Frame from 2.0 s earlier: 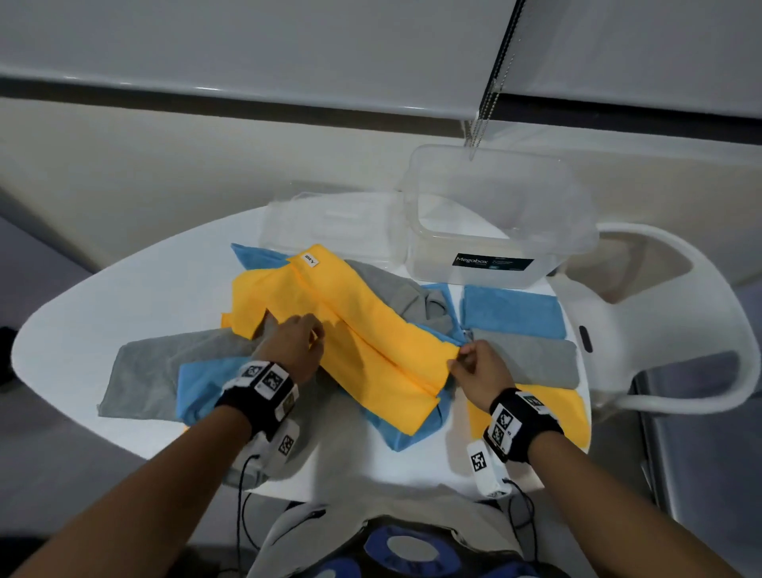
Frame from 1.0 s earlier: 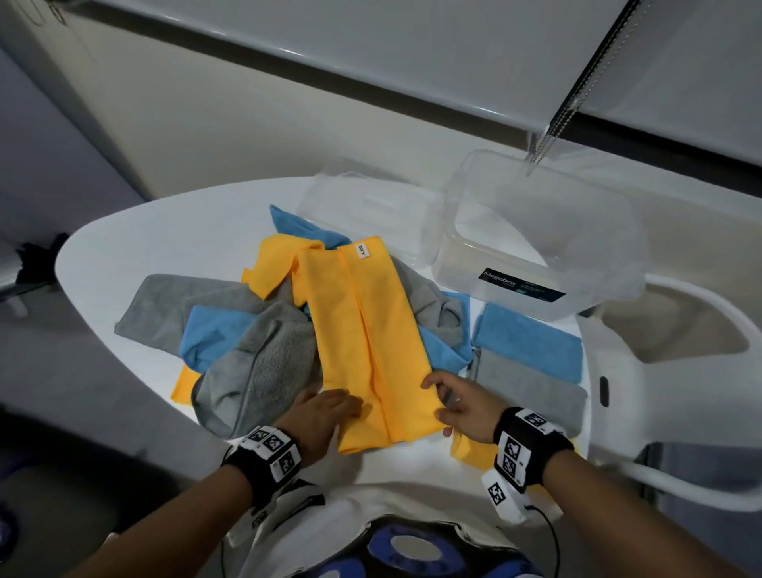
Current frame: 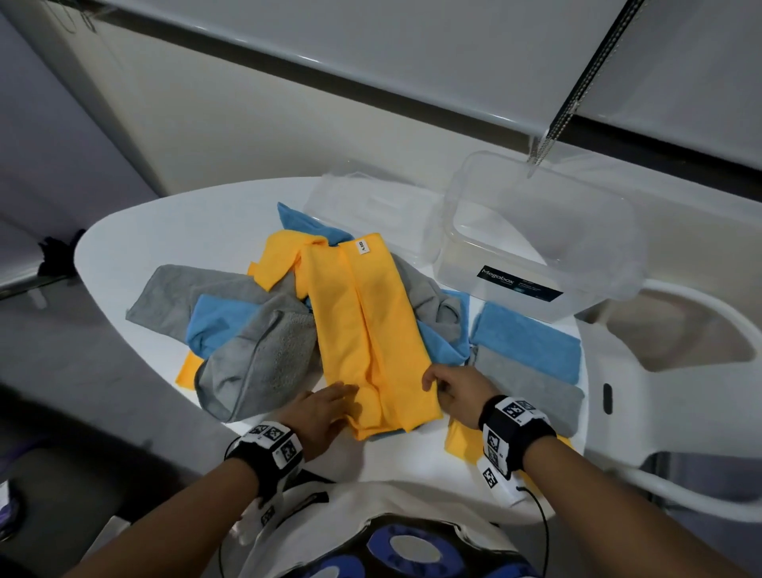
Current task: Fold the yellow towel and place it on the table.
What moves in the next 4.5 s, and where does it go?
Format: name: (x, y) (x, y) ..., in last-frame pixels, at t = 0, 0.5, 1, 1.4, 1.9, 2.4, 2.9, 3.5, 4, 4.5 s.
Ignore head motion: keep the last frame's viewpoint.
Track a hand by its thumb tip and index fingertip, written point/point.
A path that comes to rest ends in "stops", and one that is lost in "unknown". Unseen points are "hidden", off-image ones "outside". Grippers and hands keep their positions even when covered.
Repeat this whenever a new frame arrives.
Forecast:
yellow towel with white tag: (368, 336) (369, 338) (366, 333) (366, 331) (367, 328) (366, 325) (366, 324) (368, 324) (368, 325) (367, 318)
left hand: (349, 421)/(355, 407) (335, 409)/(337, 403) (319, 367)/(320, 382) (345, 399)/(338, 374) (352, 381)/(350, 365) (349, 361)/(346, 357) (346, 354)/(342, 359) (357, 364)/(356, 348) (355, 374)/(356, 352) (346, 346)/(350, 345)
right hand: (445, 392)/(426, 391) (440, 401)/(424, 390) (419, 373)/(430, 383) (411, 378)/(414, 367) (406, 388)/(395, 347) (399, 349)/(396, 352) (396, 353)/(398, 345) (396, 364)/(391, 348) (393, 371)/(390, 353) (389, 346)/(388, 342)

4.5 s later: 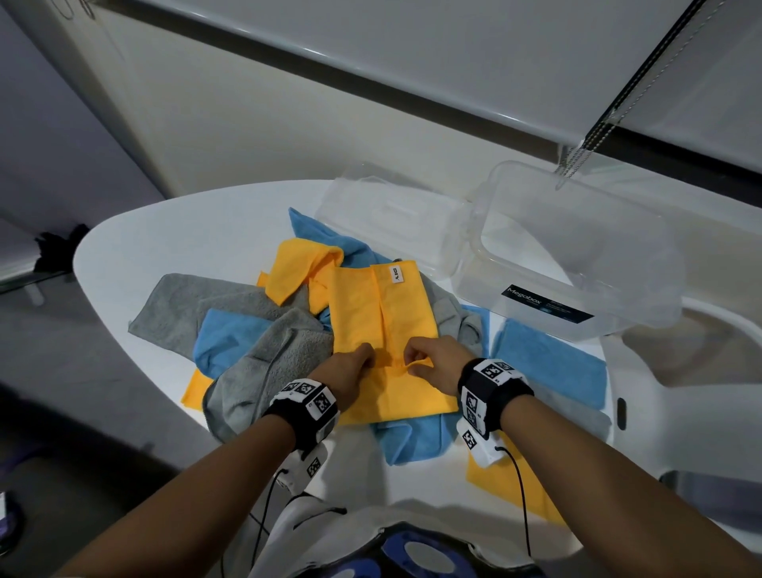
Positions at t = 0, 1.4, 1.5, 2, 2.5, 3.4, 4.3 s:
yellow towel with white tag: (386, 338) (383, 349) (382, 347) (384, 343) (383, 343) (390, 356) (388, 350)
left hand: (363, 368)/(368, 367) (385, 332)/(393, 297) (383, 325)/(388, 289) (368, 311)/(373, 294) (325, 442)/(354, 412) (338, 391)/(351, 387) (347, 370)/(341, 355)
right hand: (409, 369)/(407, 365) (400, 407)/(384, 370) (399, 408)/(383, 370) (408, 412)/(393, 360) (465, 411)/(426, 390) (447, 426)/(432, 403) (436, 361)/(439, 350)

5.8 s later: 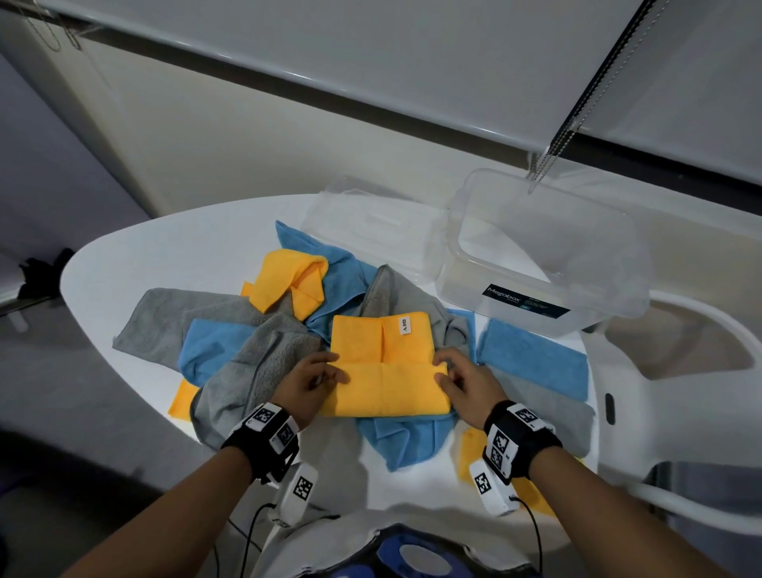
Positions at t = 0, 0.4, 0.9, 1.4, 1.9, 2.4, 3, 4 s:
left hand: (332, 379)/(346, 383) (329, 426)/(351, 393) (339, 388)/(346, 376) (339, 361)/(336, 370) (334, 358)/(324, 377) (334, 354)/(324, 377) (334, 368)/(323, 385) (329, 353)/(321, 367)
right hand: (437, 375)/(434, 367) (449, 410)/(433, 389) (446, 389)/(434, 378) (417, 401)/(418, 361) (416, 383)/(425, 347) (430, 414)/(433, 357) (428, 386)/(425, 366) (421, 339)/(425, 323)

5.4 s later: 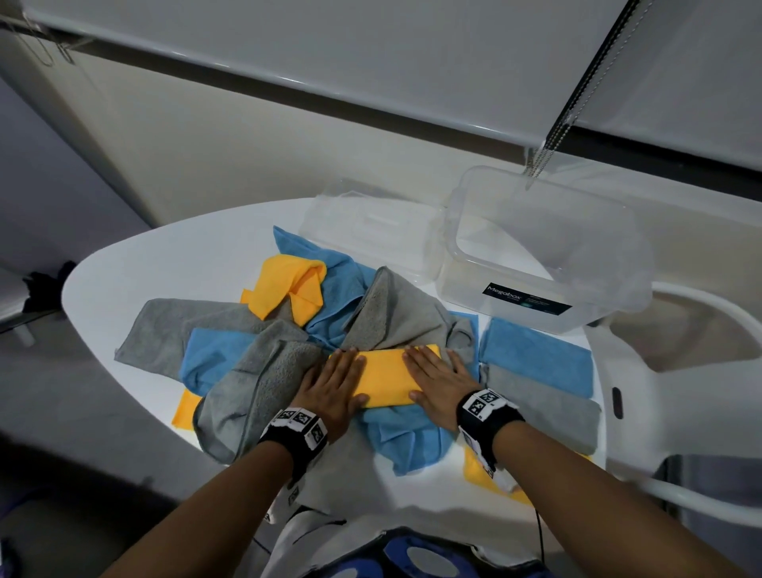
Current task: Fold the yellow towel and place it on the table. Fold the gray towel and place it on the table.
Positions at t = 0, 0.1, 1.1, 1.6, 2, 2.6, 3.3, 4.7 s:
yellow towel with white tag: (388, 375) (384, 376) (494, 375) (626, 465) (664, 495) (607, 496) (608, 483) (533, 477)
left hand: (366, 392)/(360, 356) (356, 378)/(345, 355) (455, 361)/(456, 314) (518, 410)/(526, 377) (539, 430)/(544, 390) (489, 440)/(499, 417) (528, 476)/(528, 435) (348, 330)/(343, 315)
right hand: (414, 390)/(405, 352) (414, 376)/(406, 350) (466, 394)/(472, 343) (597, 477)/(564, 431) (613, 482)/(585, 447) (597, 489)/(608, 468) (547, 481)/(543, 437) (438, 387)/(433, 380)

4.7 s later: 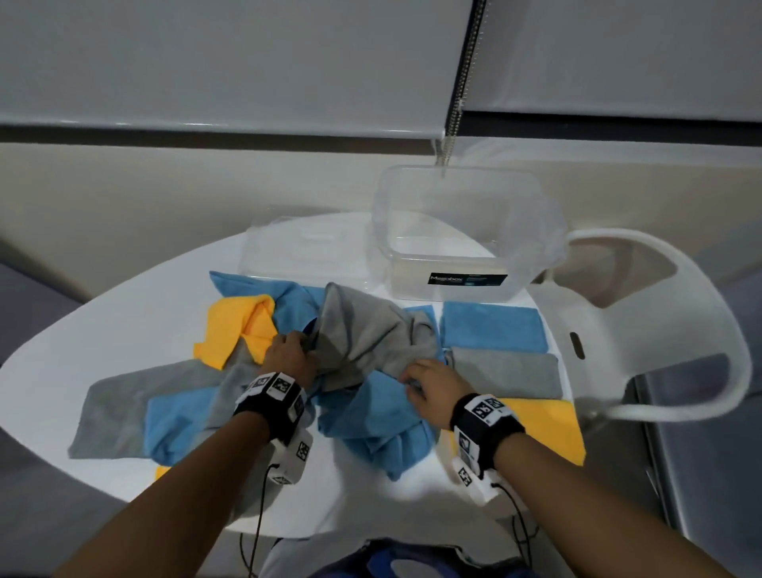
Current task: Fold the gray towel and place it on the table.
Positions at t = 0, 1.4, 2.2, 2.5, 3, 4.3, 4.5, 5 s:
gray towel: (369, 336) (300, 278) (269, 257) (316, 353) (324, 365) (334, 351) (368, 355) (299, 256)
left hand: (310, 354)/(302, 341) (136, 192)/(145, 193) outside (174, 227)/(180, 226) (247, 351)/(253, 347) (308, 371)/(316, 354) (294, 336)/(283, 326) (125, 181)/(108, 168)
right hand: (408, 384)/(403, 379) (423, 293)/(404, 264) (487, 172)/(492, 165) (438, 252)/(441, 256) (398, 385)/(398, 379) (323, 376)/(319, 384) (360, 313)/(359, 323) (476, 192)/(490, 185)

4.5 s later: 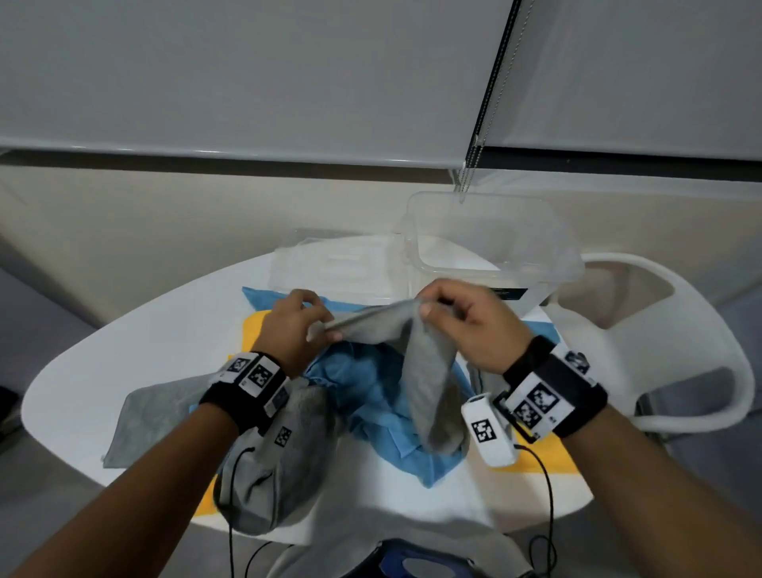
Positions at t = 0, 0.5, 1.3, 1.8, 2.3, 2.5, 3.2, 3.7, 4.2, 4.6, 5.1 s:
gray towel: (417, 352) (377, 251) (363, 225) (357, 381) (357, 380) (356, 379) (355, 378) (358, 380) (360, 382) (359, 392) (358, 400)
left hand: (342, 337)/(329, 330) (231, 187)/(223, 175) (178, 112)/(195, 126) (258, 398)/(263, 409) (254, 387)/(255, 401) (255, 392)/(251, 405) (264, 367)/(252, 372) (293, 311)/(283, 297) (287, 317)/(286, 308) (256, 362)/(261, 349) (249, 382)/(260, 383)
right hand: (421, 306)/(418, 316) (532, 197)/(545, 191) (539, 176)/(535, 175) (448, 421)/(453, 421) (451, 403)/(455, 408) (444, 401)/(447, 405) (443, 384)/(452, 378) (428, 339)/(425, 318) (434, 336)/(430, 331) (452, 366)/(447, 360) (454, 404)/(447, 402)

